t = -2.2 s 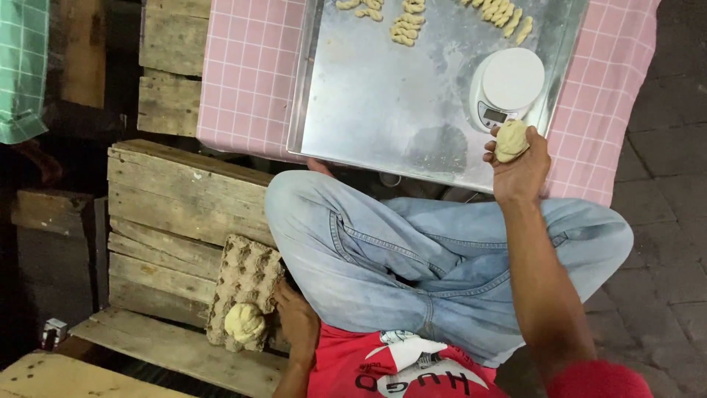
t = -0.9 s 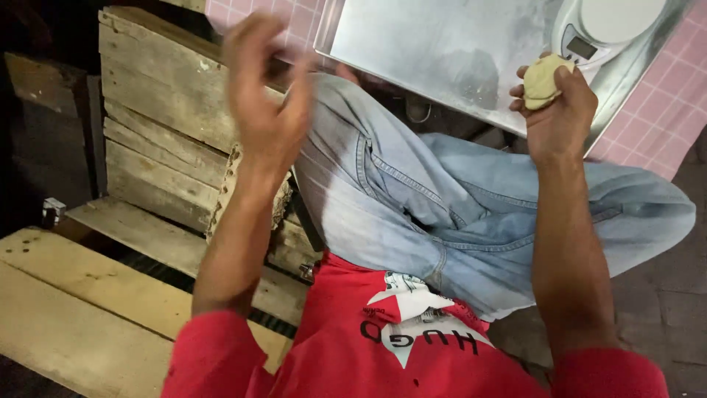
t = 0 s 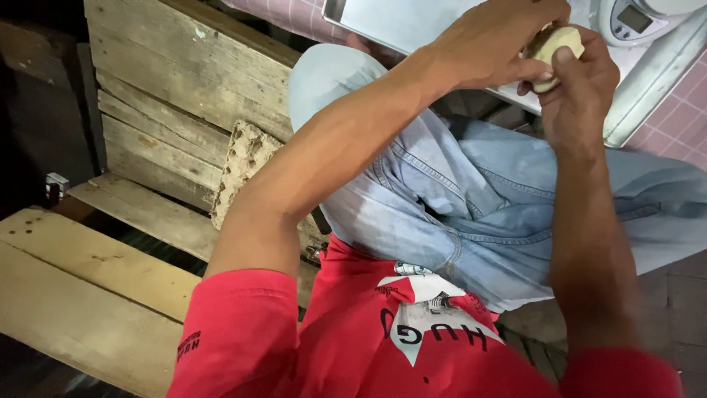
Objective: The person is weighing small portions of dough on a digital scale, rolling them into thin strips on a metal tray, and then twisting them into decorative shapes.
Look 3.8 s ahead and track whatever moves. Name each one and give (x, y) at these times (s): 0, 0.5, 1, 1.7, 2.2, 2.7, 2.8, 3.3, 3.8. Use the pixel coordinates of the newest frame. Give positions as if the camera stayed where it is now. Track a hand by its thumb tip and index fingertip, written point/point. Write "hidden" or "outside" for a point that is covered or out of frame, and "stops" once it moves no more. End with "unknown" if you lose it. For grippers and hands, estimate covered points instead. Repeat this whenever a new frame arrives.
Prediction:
large lump of yellow dough: (556, 53) (557, 54) (556, 53) (555, 57) (557, 56) (562, 55) (563, 53) (544, 35) (541, 27)
left hand: (543, 74)/(557, 20) (315, 54)/(293, 26) (320, 217)/(295, 200) (330, 197)/(294, 189) (324, 195)/(291, 188) (308, 210)/(281, 193) (285, 190)/(264, 170) (518, 19)/(499, 1) (515, 12)/(511, 18)
right hand: (563, 56)/(562, 30) (570, 55)/(568, 25) (568, 52)/(569, 23) (565, 60)/(565, 27) (567, 58)/(567, 27) (574, 51)/(572, 21) (574, 50)/(572, 20) (558, 28)/(554, 5) (538, 25)/(546, 8)

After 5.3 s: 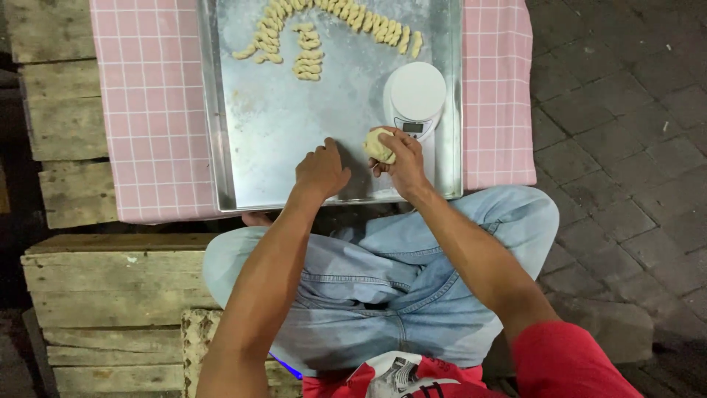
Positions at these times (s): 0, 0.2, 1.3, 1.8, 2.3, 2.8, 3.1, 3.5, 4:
large lump of yellow dough: (380, 145) (380, 146) (375, 148) (379, 147) (376, 155) (376, 163) hidden hidden hidden
left hand: (341, 170)/(325, 145) (336, 172)/(325, 145) (332, 164)/(328, 144) (362, 154)/(362, 150) unknown
right hand: (383, 134)/(376, 128) (383, 135)/(374, 130) (375, 140)/(372, 130) (385, 141)/(380, 131) (379, 141)/(363, 139) (378, 153)/(368, 131) (371, 168)/(365, 142) (396, 144)/(380, 142) (388, 140)/(377, 140)

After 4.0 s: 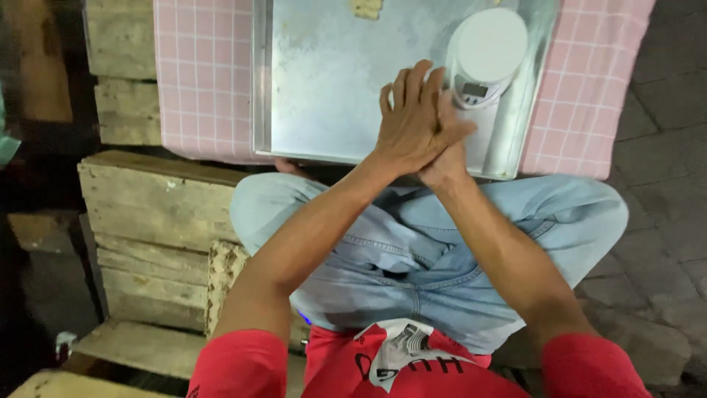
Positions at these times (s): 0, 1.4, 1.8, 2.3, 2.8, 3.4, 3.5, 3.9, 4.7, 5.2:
small piece of dough: hidden (504, 62) (505, 48) (449, 71) (439, 74) (467, 83) (463, 85) (461, 66) (457, 65) (465, 71)
left hand: (470, 126)/(437, 76) (365, 92)/(364, 82) (410, 69)/(408, 43) (446, 66)/(443, 51) (438, 55)/(437, 72) (467, 82)/(470, 63) (465, 79)/(465, 65) (456, 61)/(447, 62) (454, 66)/(452, 54) (460, 65)/(456, 85)
right hand: (454, 104)/(441, 102) (503, 68)/(504, 55) (517, 53)/(521, 44) (457, 73)/(462, 63) (443, 77)/(450, 63) (475, 75)/(468, 89) (470, 70)/(467, 83) (457, 78)/(460, 70) (454, 77)/(462, 64) (456, 78)/(463, 74)

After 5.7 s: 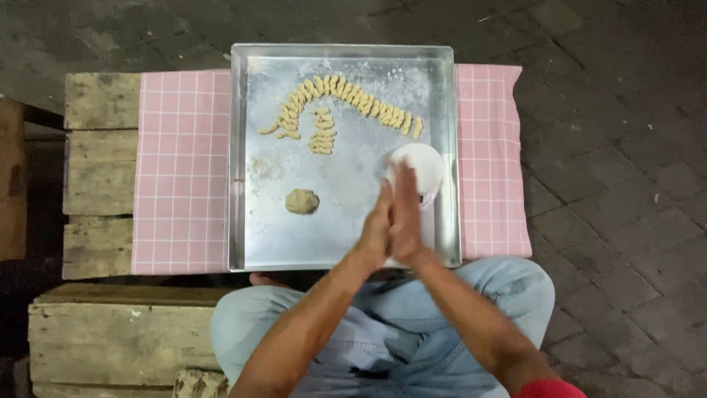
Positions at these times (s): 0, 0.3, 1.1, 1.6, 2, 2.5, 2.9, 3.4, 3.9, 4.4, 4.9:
left hand: (389, 186)/(405, 179) (376, 189)/(397, 184) (345, 180)/(333, 147) (272, 147)/(272, 128) (261, 155)/(274, 136) (270, 171)/(296, 155) (271, 174)/(290, 161) (272, 154)/(300, 139) (250, 156)/(281, 136) (232, 152)/(267, 130) (240, 152)/(274, 133)
right hand: (394, 218)/(391, 161) (397, 196)/(405, 145) (357, 231)/(352, 213) (342, 208)/(356, 178) (350, 162)/(348, 130) (374, 191)/(369, 161) (354, 237)/(349, 206) (337, 171)/(342, 139) (336, 156)/(361, 128) (341, 196)/(344, 164) (324, 150)/(341, 118)

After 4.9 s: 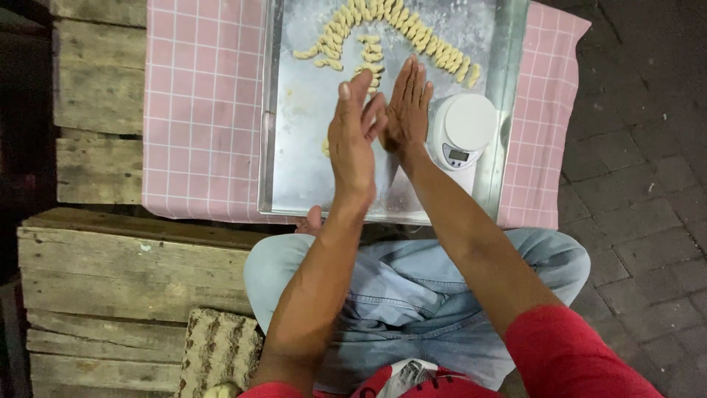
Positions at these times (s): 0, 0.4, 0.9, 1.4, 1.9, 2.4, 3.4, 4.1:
small piece of dough: hidden (412, 167) hidden hidden hidden hidden (413, 150) hidden
left hand: (342, 95)/(368, 75) (402, 156)/(413, 138) (419, 160)/(411, 134) (447, 117)/(441, 76) (446, 163)/(430, 123) (447, 140)/(442, 101) (412, 156)/(410, 149) (445, 126)/(445, 89)
right hand: (380, 101)/(410, 66) (496, 136)/(537, 121) (506, 146)/(526, 129) (507, 143)/(529, 126) (515, 147)/(535, 131) (510, 146)/(531, 130) (508, 147)/(532, 132) (495, 159)/(521, 146)

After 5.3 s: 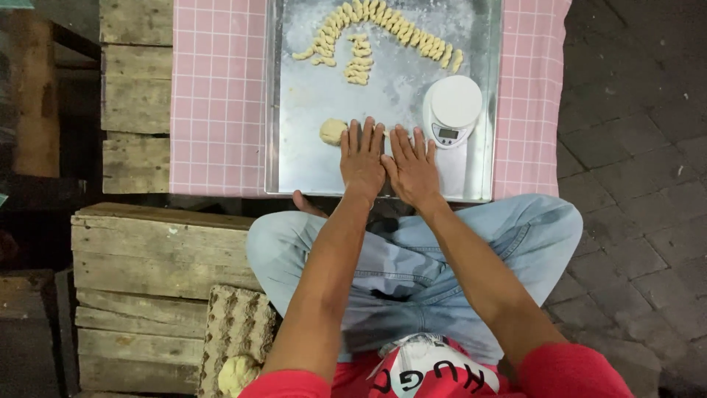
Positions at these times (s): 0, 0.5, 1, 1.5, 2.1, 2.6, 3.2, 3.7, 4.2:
large lump of yellow dough: (333, 132) (309, 133) (315, 145) stops
left hand: (381, 156)/(379, 125) (326, 137)/(326, 116) (382, 165)/(383, 136) (378, 169)/(379, 137) (377, 148)/(382, 124) (380, 166)/(378, 137) (366, 154)/(369, 140) (378, 157)/(384, 130) (383, 172)/(377, 142)
right hand: (385, 158)/(394, 130) (399, 149)/(395, 135) (382, 158)/(389, 131) (400, 162)/(404, 139) (395, 138)/(395, 122) (383, 163)/(393, 134) (393, 151)/(392, 132) (394, 149)/(395, 131) (386, 168)/(392, 141)

